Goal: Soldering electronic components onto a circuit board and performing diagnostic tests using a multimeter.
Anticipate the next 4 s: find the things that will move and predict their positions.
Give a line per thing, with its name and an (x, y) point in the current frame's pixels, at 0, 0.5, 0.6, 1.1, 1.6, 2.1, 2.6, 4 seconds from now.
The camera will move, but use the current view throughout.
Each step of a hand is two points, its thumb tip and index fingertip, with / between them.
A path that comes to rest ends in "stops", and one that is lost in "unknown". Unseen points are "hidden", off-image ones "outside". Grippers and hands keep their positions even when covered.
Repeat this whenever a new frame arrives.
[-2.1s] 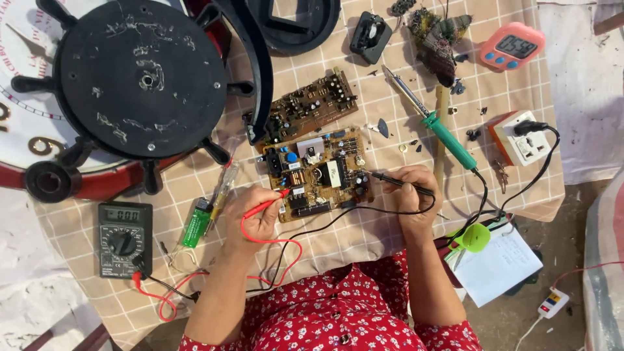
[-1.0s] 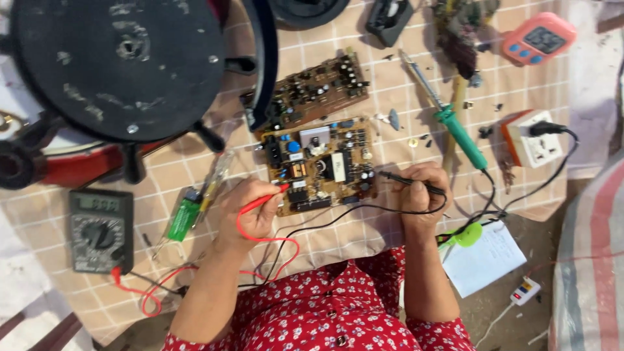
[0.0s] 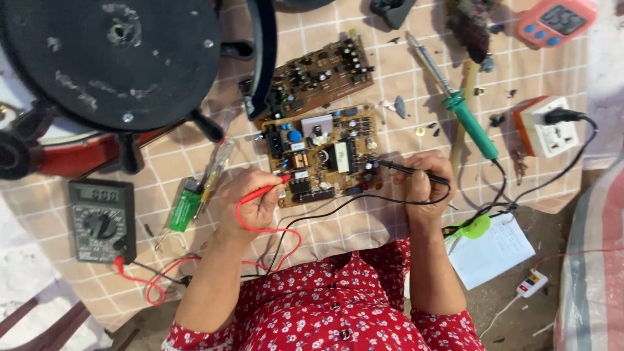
black multimeter probe: (409, 171) (410, 170) (415, 170) (416, 172) (416, 176) (412, 178) (402, 188) (408, 184)
right hand: (424, 170)/(420, 170) (424, 169)/(419, 169) (431, 170)/(426, 169) (433, 170)/(430, 168) (430, 171)/(426, 170) (417, 176)/(412, 174) (404, 191)/(398, 187) (415, 181)/(408, 178)

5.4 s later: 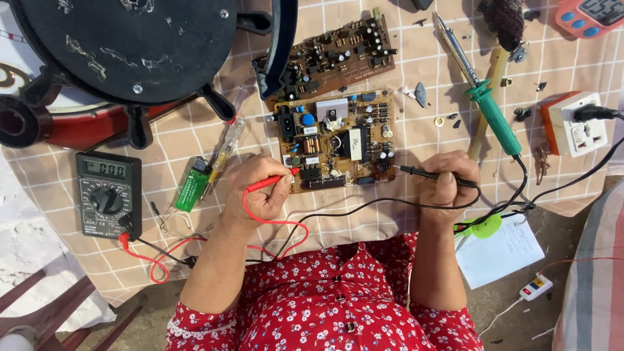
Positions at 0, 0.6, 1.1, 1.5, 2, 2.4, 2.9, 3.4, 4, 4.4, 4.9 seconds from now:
right hand: (455, 172)/(443, 168) (442, 171)/(434, 168) (442, 172)/(433, 169) (439, 171)/(430, 168) (436, 170)/(428, 167) (438, 170)/(427, 167) (436, 169)/(427, 166) (439, 171)/(428, 168) (443, 173)/(435, 172) (433, 172)/(425, 170) (433, 171)/(423, 166)

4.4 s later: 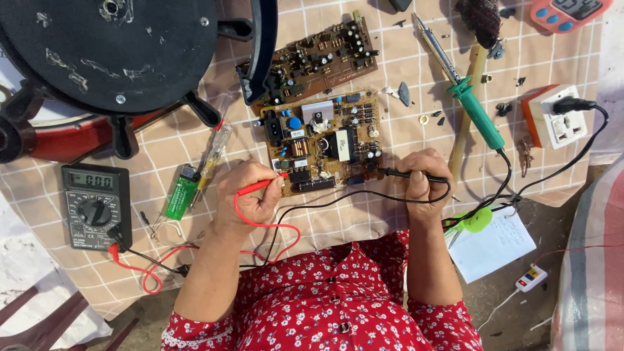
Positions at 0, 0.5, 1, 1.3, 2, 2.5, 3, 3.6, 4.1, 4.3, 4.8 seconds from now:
red multimeter probe: (261, 184) (261, 183) (266, 189) (263, 211) (272, 210) (265, 218) (242, 160) (225, 107) (245, 157) (248, 147) (236, 81)
black multimeter probe: (412, 175) (411, 174) (407, 188) (411, 200) (407, 198) (415, 198) (412, 176) (414, 179) (403, 183) (397, 186) (422, 182)
yellow square circuit board: (321, 143) (321, 143) (321, 143) (321, 143) (321, 143) (321, 143) (321, 143) (321, 143) (323, 147) (324, 147) (331, 152)
left hand: (282, 176)/(279, 182) (282, 175)/(277, 181) (284, 184)/(281, 187) (283, 205)/(282, 205) (289, 205)/(287, 204) (281, 211)/(283, 210) (262, 154)/(280, 150) (238, 97)/(252, 80) (267, 177)/(259, 153) (275, 160)/(266, 140) (246, 87)/(238, 79)
right hand: (420, 170)/(412, 168) (420, 169)/(410, 165) (412, 181)/(401, 180) (412, 202)/(409, 193) (416, 203)/(404, 194) (423, 187)/(417, 186) (430, 159)/(420, 156) (425, 164)/(410, 163) (411, 153)/(396, 143) (400, 155)/(382, 144) (413, 144)/(396, 124)

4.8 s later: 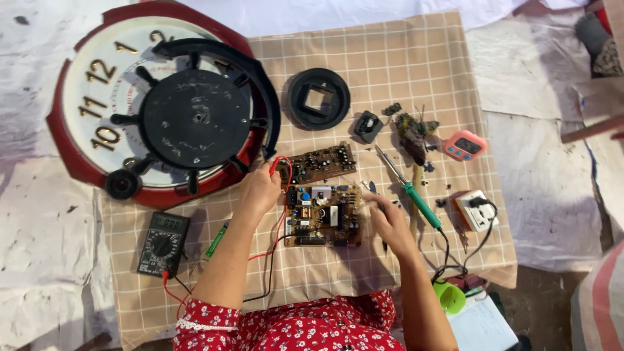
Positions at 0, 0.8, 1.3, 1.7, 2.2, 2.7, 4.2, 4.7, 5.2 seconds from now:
red multimeter probe: (273, 169) (279, 168) (285, 166) (305, 146) (293, 219) (287, 232) hidden (180, 249) (169, 241)
black multimeter probe: (383, 237) (373, 210) (374, 210) (386, 214) (356, 228) (318, 245) (183, 254) (180, 240) (172, 222)
long brown circuit board: (315, 165) (318, 169) (323, 168) (338, 157) (333, 155) stops
black digital multimeter: (163, 245) (163, 245) (163, 245) (163, 245) (163, 245) (163, 245) (185, 250) (183, 245) (180, 232)
left hand: (278, 172)/(273, 168) (283, 173)/(278, 164) (285, 161)/(288, 162) (304, 145)/(304, 140) (318, 237)/(309, 206) (297, 265)/(295, 231) (177, 250)/(175, 245) (184, 256)/(176, 241) (177, 243)/(167, 230)
right hand: (376, 211)/(366, 199) (360, 187)/(354, 170) (362, 185)/(361, 167) (378, 189)/(374, 174) (302, 213)/(291, 199) (309, 240)/(295, 227) (185, 236)/(166, 232) (199, 236)/(166, 229) (208, 226)/(182, 220)

